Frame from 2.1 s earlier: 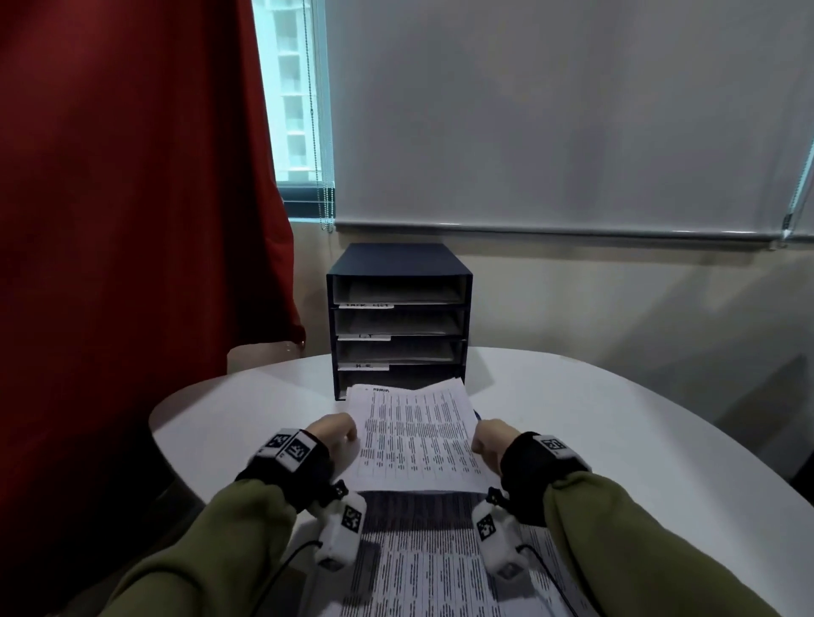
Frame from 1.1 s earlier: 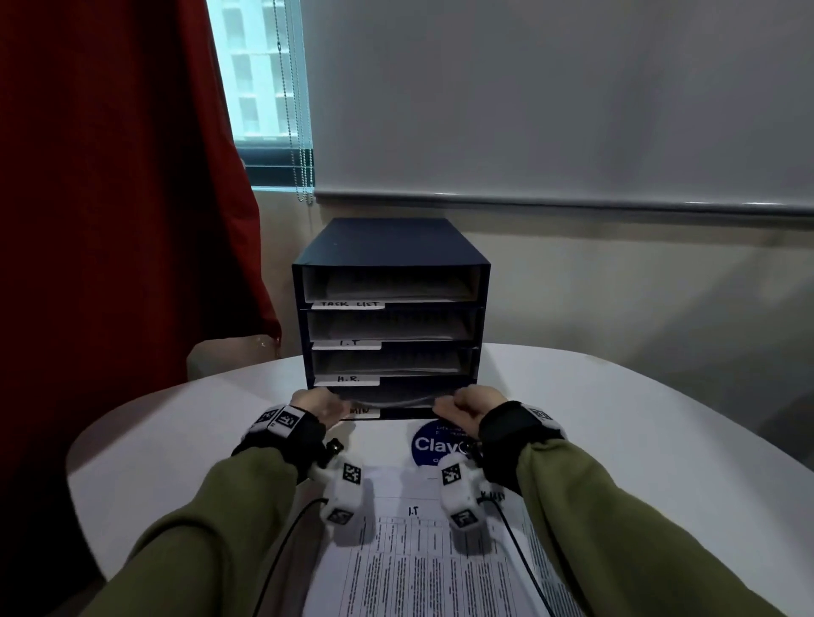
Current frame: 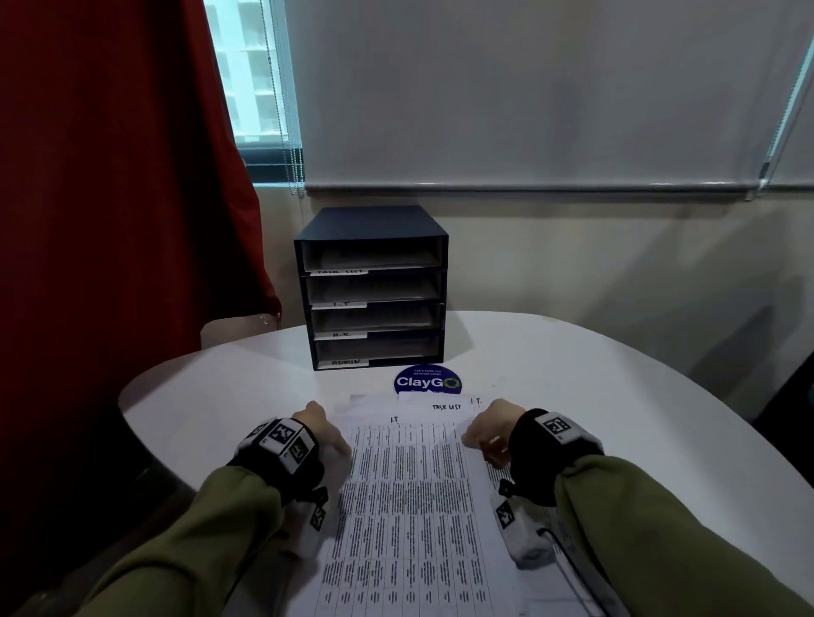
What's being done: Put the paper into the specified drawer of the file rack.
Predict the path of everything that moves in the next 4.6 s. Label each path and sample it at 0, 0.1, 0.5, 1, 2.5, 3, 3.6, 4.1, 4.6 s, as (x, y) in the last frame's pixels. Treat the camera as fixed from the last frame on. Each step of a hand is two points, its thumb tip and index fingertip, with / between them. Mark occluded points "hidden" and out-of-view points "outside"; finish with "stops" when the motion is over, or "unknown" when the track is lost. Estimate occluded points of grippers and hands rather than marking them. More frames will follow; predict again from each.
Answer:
printed papers marked I.T.: (404, 502) (406, 503) (419, 510) (423, 510) (426, 339) (422, 344) (386, 338) (381, 303) (375, 289)
left hand: (348, 453)/(318, 424) (350, 451)/(320, 423) (377, 466)/(373, 418) (379, 465)/(369, 421) (342, 263)/(337, 263) (362, 379)/(356, 355) (324, 348)/(328, 351) (330, 314)/(329, 317) (335, 315)/(342, 304)
right hand: (475, 449)/(480, 441) (470, 450)/(478, 444) (506, 442)/(515, 441) (526, 382)/(527, 382) (497, 265)/(511, 261) (470, 386)/(465, 376) (438, 352)/(440, 345) (433, 321)/(428, 320) (424, 321)/(416, 320)

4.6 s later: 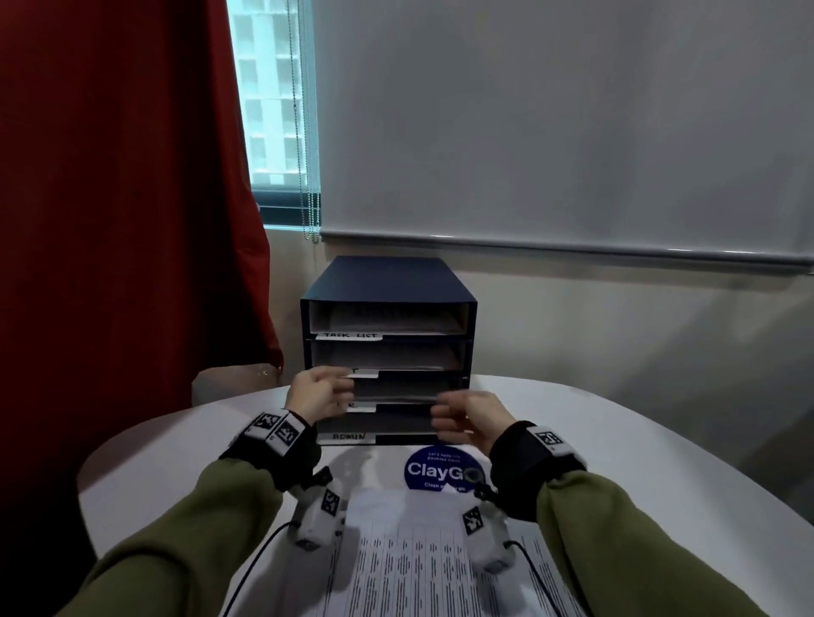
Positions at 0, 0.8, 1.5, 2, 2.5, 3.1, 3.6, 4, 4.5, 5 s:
printed papers marked Task List: (410, 570) (420, 612) outside outside outside outside outside outside outside outside
left hand: (341, 389)/(350, 375) (361, 553)/(329, 508) (362, 591)/(350, 531) (366, 598)/(356, 533) (386, 593)/(375, 574) (413, 574)/(397, 574) (406, 578)/(391, 520) (394, 579)/(403, 537) (321, 560)/(317, 514) (306, 545)/(308, 545)
right hand: (445, 402)/(436, 400) (512, 573)/(524, 575) outside/(543, 613) (594, 586)/(590, 582) (601, 575)/(585, 566) (554, 568)/(564, 589) (573, 581)/(554, 572) (582, 583)/(574, 545) outside/(588, 578) outside/(587, 602)

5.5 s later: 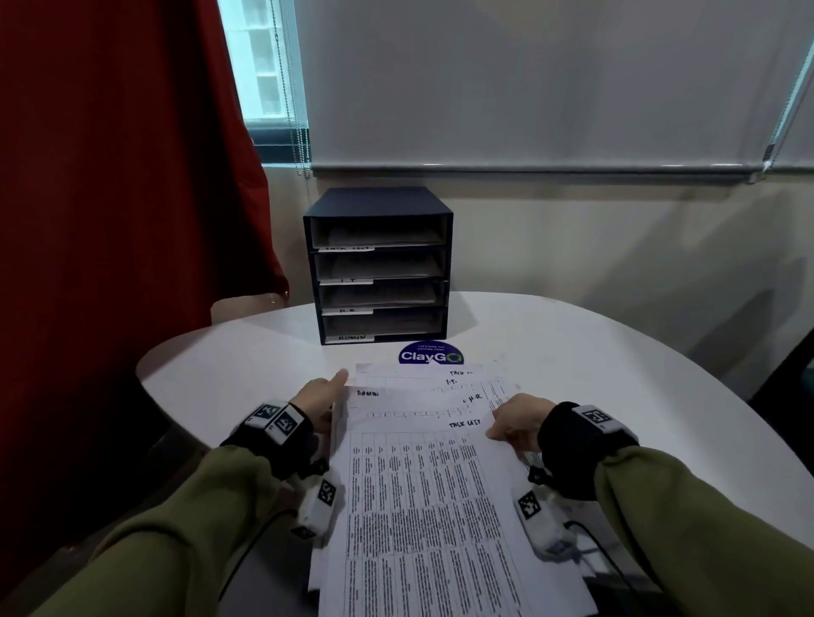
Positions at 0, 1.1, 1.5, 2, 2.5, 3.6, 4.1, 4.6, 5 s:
printed papers marked Task List: (420, 519) (409, 516) (398, 521) (384, 526) (401, 500) (462, 375) (441, 318) (427, 324) (397, 302)
left hand: (354, 376)/(350, 402) (348, 442)/(360, 428) (342, 440)/(345, 432) (340, 449)/(342, 439) (339, 423)/(339, 412) (404, 245)/(402, 254) (397, 249)/(370, 229) (379, 347)/(368, 334) (337, 323)/(344, 316)
right hand: (494, 445)/(499, 435) (514, 374)/(514, 371) (491, 400)/(489, 389) (492, 380)/(484, 378) (516, 325)/(517, 326) (530, 255)/(544, 257) (533, 206)/(538, 218) (475, 339)/(484, 331) (468, 322)/(455, 313)

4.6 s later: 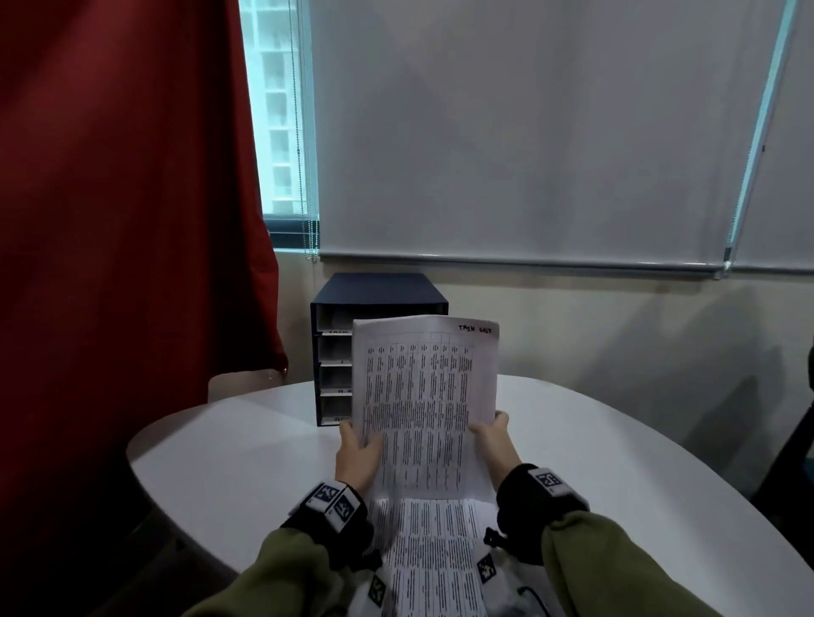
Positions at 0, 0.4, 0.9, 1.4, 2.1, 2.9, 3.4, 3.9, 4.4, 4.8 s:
printed papers marked Task List: (424, 410) (395, 387) (389, 341) (381, 321) (381, 321) (381, 321) (381, 321) (381, 321) hidden hidden
left hand: (376, 433)/(366, 419) (336, 407)/(343, 399) (337, 343)/(342, 337) (333, 330)/(343, 325) (350, 490)/(341, 489) (374, 495)/(360, 472) (351, 501)/(350, 489) (354, 507)/(355, 492) (306, 520)/(309, 497) (323, 540)/(328, 523)
right hand: (471, 426)/(479, 418) (464, 408)/(450, 399) (444, 365)/(440, 364) (429, 328)/(420, 328) (498, 511)/(495, 501) (493, 513)/(491, 497) (469, 463)/(474, 451) (488, 482)/(491, 483) (474, 520)/(487, 505) (462, 482)/(466, 487)

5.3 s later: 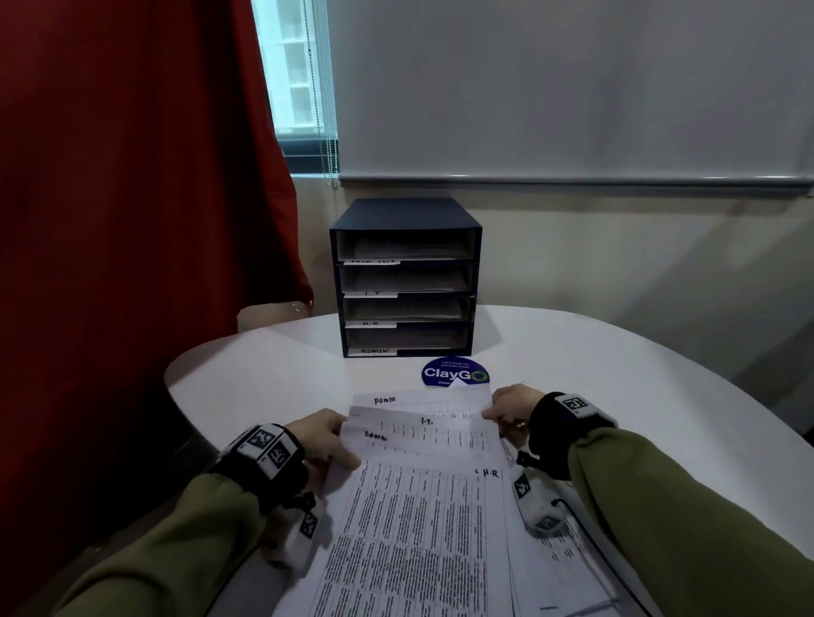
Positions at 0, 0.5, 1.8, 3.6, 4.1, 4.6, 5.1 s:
printed papers marked Admin: (426, 407) (487, 385) (488, 312) (413, 374) (411, 339) (404, 338) (404, 338)
left hand: (357, 465)/(365, 450) (372, 429)/(371, 397) (395, 195)/(393, 198) (364, 386)/(374, 387) (368, 352)/(369, 341) (366, 336)/(369, 339) (418, 404)/(410, 388)
right hand: (488, 416)/(496, 419) (546, 340)/(544, 338) (629, 194)/(571, 207) unknown

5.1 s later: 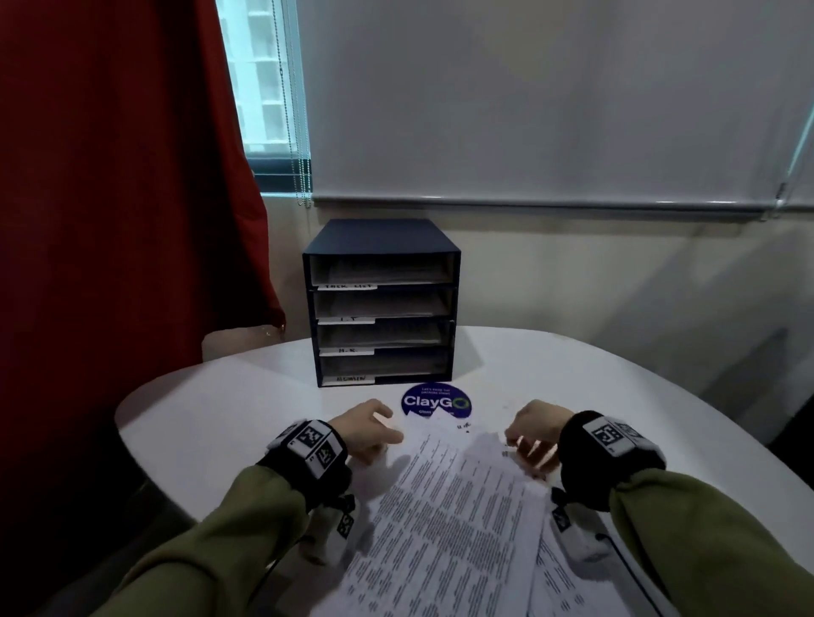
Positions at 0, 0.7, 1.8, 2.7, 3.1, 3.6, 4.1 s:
printed papers marked H.R.: hidden hidden (465, 442) (455, 438) (486, 408) (592, 343) (487, 440)
left hand: (400, 440)/(391, 421) (376, 437)/(364, 439) (370, 444)/(384, 445) (366, 496)/(381, 467) (370, 476)/(373, 429) (390, 488)/(380, 449) (398, 320)/(394, 329)
right hand: (515, 440)/(517, 445) (531, 487)/(529, 476) (489, 500)/(495, 463) (486, 436)/(481, 431) (541, 353)/(551, 355) (689, 236)/(715, 227) (564, 320)/(580, 325)

